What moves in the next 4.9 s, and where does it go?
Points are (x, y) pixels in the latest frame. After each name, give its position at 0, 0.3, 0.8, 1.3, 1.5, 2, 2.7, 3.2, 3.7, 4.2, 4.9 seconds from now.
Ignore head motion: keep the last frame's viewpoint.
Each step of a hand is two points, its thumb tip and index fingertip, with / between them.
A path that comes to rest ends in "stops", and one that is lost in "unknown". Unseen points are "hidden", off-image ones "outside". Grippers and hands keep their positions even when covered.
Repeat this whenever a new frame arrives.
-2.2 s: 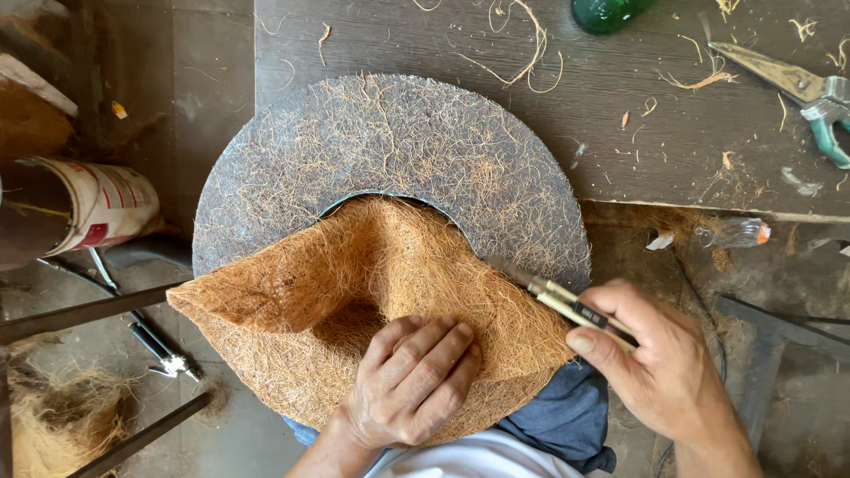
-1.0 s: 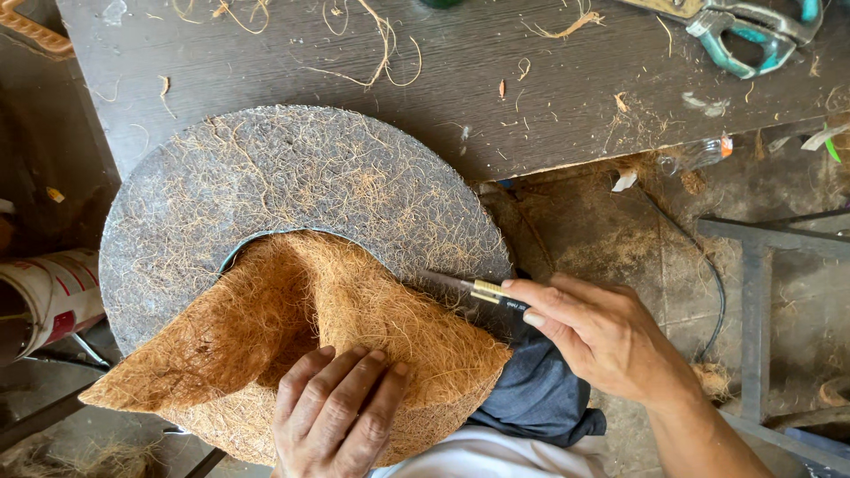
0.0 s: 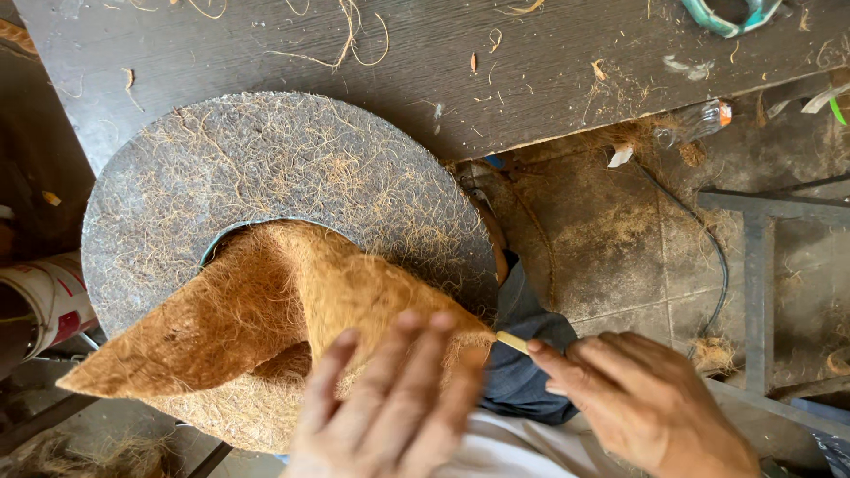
brown coconut-fiber hat: (279, 339) (292, 345) (292, 342) (294, 339) (292, 340) (289, 339) (276, 363) (282, 391) (292, 376) (328, 291) (290, 315)
round gray hat mold: (286, 232) (286, 232) (286, 232) (286, 232) (286, 232) (286, 232) (286, 232) (286, 232) (286, 232) (224, 117) hidden
cream and black utility knife: (515, 343) (530, 346) (473, 299) (469, 295) (470, 313) (463, 308) (535, 247) (497, 339) (540, 277) (546, 212) (201, 48)
left hand: (472, 398)/(477, 353) (474, 350)/(460, 328) (414, 405)/(418, 375) (397, 408)/(404, 382) (391, 408)/(399, 385) (385, 410)/(389, 386) (391, 426)/(400, 392) (205, 425)/(215, 374) (98, 374)/(92, 349) (12, 319)/(32, 278) (289, 465)/(232, 434)
right hand: (561, 379)/(530, 346) (571, 381)/(550, 352) (508, 327)/(487, 291) (509, 322)/(485, 286) (516, 337)/(483, 308) (507, 334)/(477, 304) (522, 284)/(530, 293) (453, 352)/(498, 360) (483, 298)/(514, 305) (515, 272)/(515, 246) (301, 113)/(268, 124)

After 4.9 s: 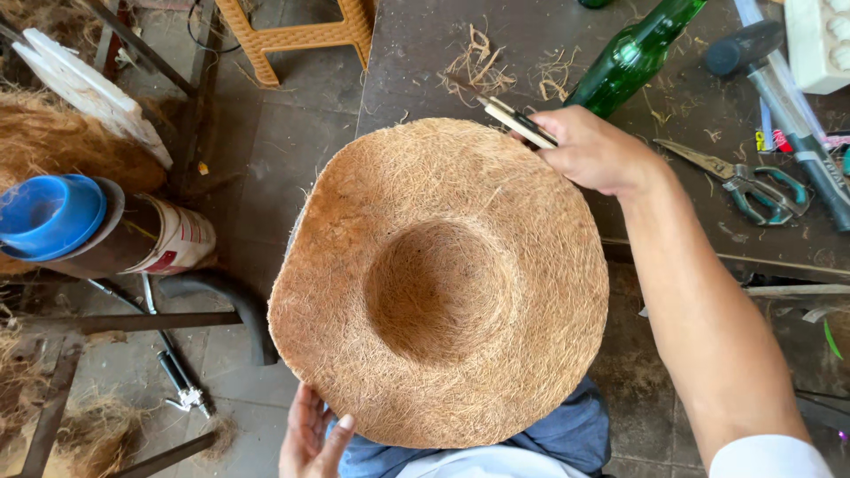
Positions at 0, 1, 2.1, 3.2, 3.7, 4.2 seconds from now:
brown coconut-fiber hat: (438, 285) (433, 310) (431, 272) (428, 278) (428, 284) (424, 285)
cream and black utility knife: (507, 117) (492, 295) (596, 210) (550, 222) (561, 238) (570, 248)
left hand: (353, 423)/(303, 384) (449, 227)/(487, 193) (458, 294)/(467, 262) (449, 302)/(463, 275) (448, 314)/(461, 282) (444, 318)/(460, 283)
right hand: (535, 163)/(513, 162) (510, 268)/(507, 272) (613, 221)/(601, 211) (583, 227)/(570, 213) (598, 235)/(582, 230) (608, 248)/(594, 239)

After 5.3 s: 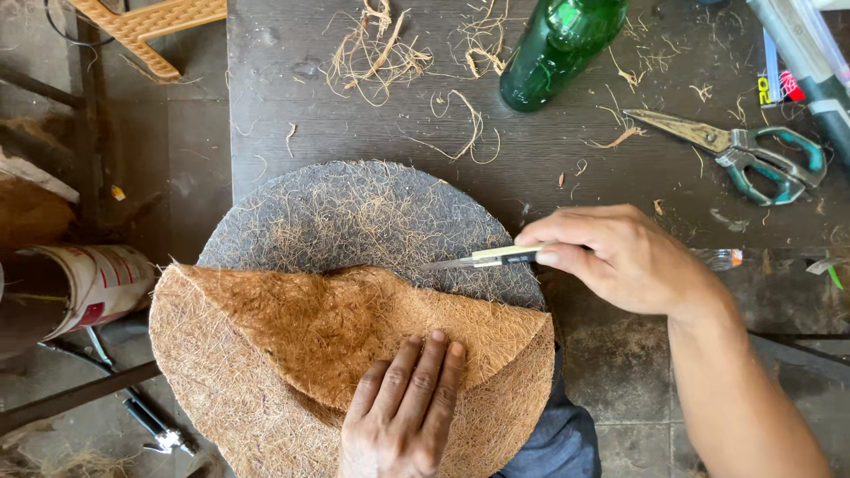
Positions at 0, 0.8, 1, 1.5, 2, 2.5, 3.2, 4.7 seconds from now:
brown coconut-fiber hat: (351, 372) (353, 369) (357, 366) (358, 367) (359, 364) (360, 362) (406, 345) (370, 366)
cream and black utility knife: (497, 256) (502, 265) (532, 285) (570, 300) (585, 304) (605, 312) (606, 386) (578, 347)
left hand: (447, 393)/(456, 347) (444, 402)/(455, 359) (441, 406)/(455, 361) (439, 410)/(452, 368) (435, 406)/(445, 372) (428, 404)/(441, 377) (531, 358)/(553, 304) (462, 416)/(467, 405)
right hand: (539, 255)/(522, 247) (545, 267)/(523, 251) (579, 287)/(549, 273) (616, 300)/(586, 287) (634, 305)/(602, 295) (651, 317)/(625, 300) (673, 436)/(635, 407) (624, 366)/(599, 342)

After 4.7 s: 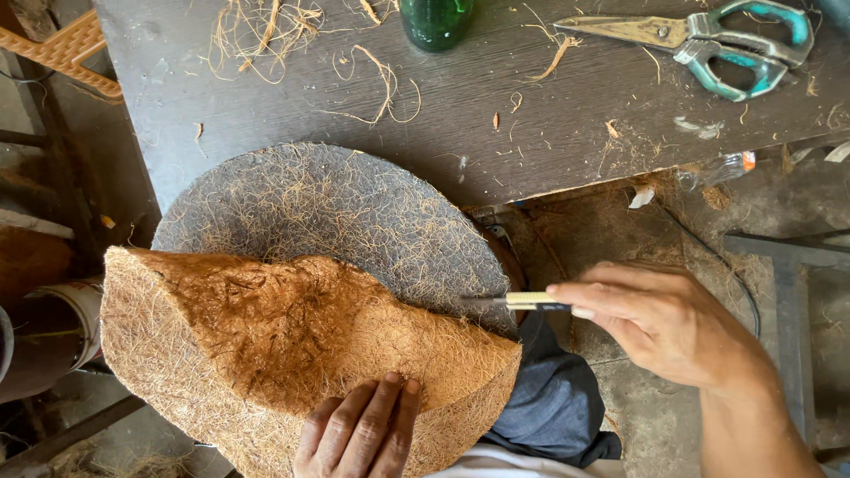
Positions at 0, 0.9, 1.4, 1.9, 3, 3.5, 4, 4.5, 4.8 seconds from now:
brown coconut-fiber hat: (305, 361) (298, 360) (282, 364) (276, 368) (298, 351) stops
round gray hat mold: (335, 236) (335, 236) (345, 236) (354, 248) stops
cream and black utility knife: (531, 301) (488, 299) (485, 334) (498, 315) (531, 392) (523, 412) (533, 393) (534, 400) (540, 415)
left hand: (412, 393)/(414, 383) (374, 406)/(382, 398) (383, 448)/(396, 399) (401, 438)/(409, 406) (411, 430)/(415, 400) (497, 416)/(486, 403) (467, 415)/(469, 382) (462, 421)/(470, 392) (454, 423)/(463, 374)
right hand: (582, 314)/(552, 293) (534, 320)/(516, 293) (522, 376)/(509, 336) (547, 332)/(527, 310) (566, 416)/(556, 396) (549, 451)/(546, 428) (574, 416)/(559, 394) (573, 422)/(558, 403) (575, 448)/(568, 425)

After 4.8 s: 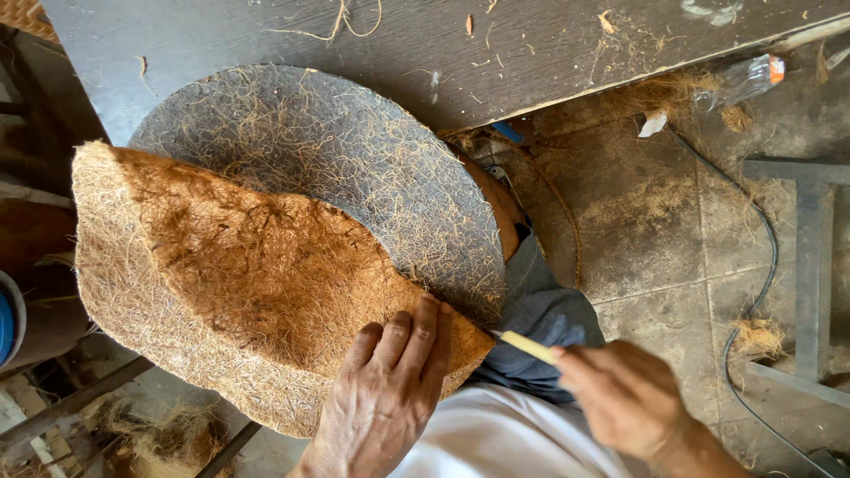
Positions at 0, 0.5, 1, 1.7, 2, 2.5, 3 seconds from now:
brown coconut-fiber hat: (272, 292) (265, 290) (262, 285) (255, 292) (248, 295) (239, 296) (235, 296)
cream and black utility knife: (529, 347) (489, 292) (517, 283) (520, 235) (438, 256) (402, 271) (618, 68)
left hand: (437, 357)/(444, 308) (422, 364)/(432, 315) (420, 362)/(430, 318) (425, 363)/(428, 316) (420, 358)/(426, 324) (413, 365)/(419, 334) (407, 369)/(417, 331)
right hand: (564, 377)/(557, 355) (534, 314)/(519, 290) (555, 319)/(551, 298) (573, 278)/(568, 244) (461, 252)/(473, 259) (457, 257)/(441, 264) (555, 119)/(576, 101)

